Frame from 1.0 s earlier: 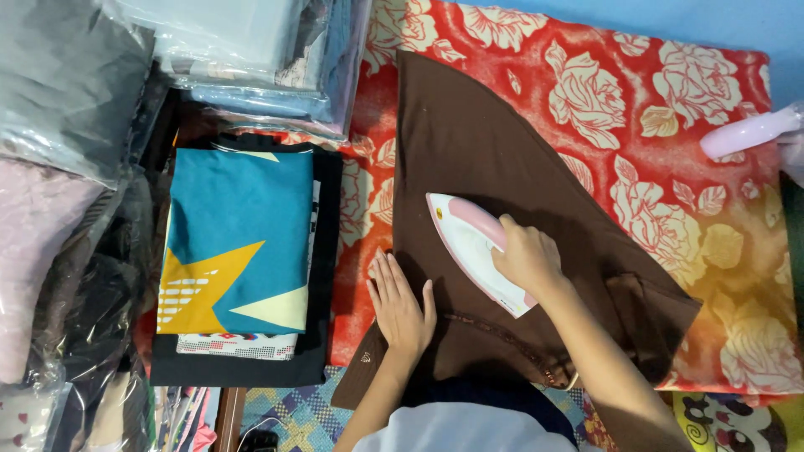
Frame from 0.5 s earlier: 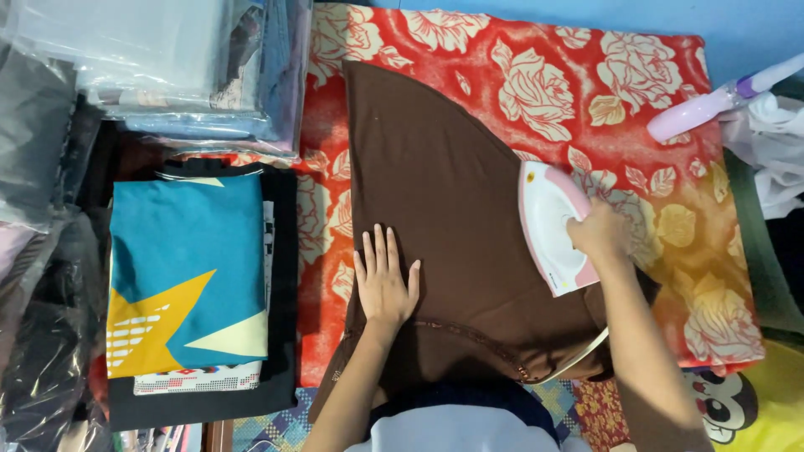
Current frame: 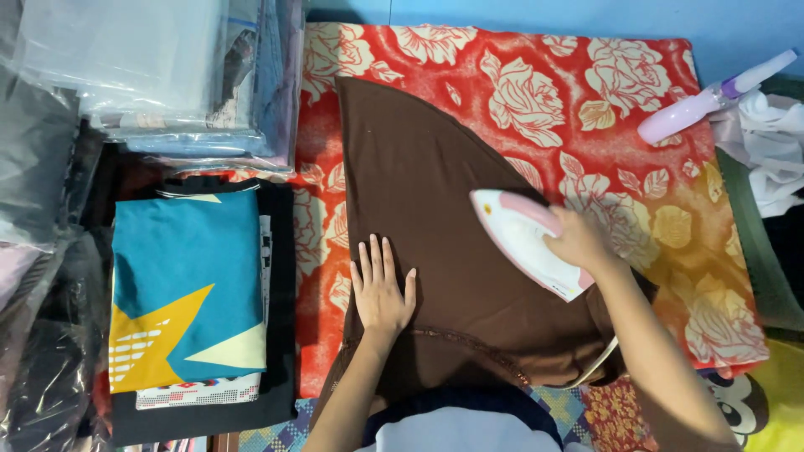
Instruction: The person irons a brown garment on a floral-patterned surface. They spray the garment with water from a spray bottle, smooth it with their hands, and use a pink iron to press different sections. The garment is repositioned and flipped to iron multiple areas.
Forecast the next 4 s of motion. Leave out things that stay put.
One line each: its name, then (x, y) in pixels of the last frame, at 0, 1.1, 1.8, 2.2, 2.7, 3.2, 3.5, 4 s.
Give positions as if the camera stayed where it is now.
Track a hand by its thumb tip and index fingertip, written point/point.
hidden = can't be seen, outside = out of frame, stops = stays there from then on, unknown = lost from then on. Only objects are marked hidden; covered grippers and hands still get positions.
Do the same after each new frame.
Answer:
pink and white iron: (533, 242) (448, 254) (428, 237) (456, 231) (510, 210) (523, 201) (477, 214) (410, 202)
left hand: (415, 272)/(386, 240) (407, 269)/(368, 245) (407, 269)/(368, 246) (425, 246)/(396, 219) unknown
right hand: (545, 234)/(553, 221) (452, 252)/(441, 230) (435, 229)/(429, 209) (462, 220)/(463, 205) (520, 198)/(525, 181) (526, 193)/(533, 175) (483, 210)/(473, 181) (401, 191)/(389, 168)

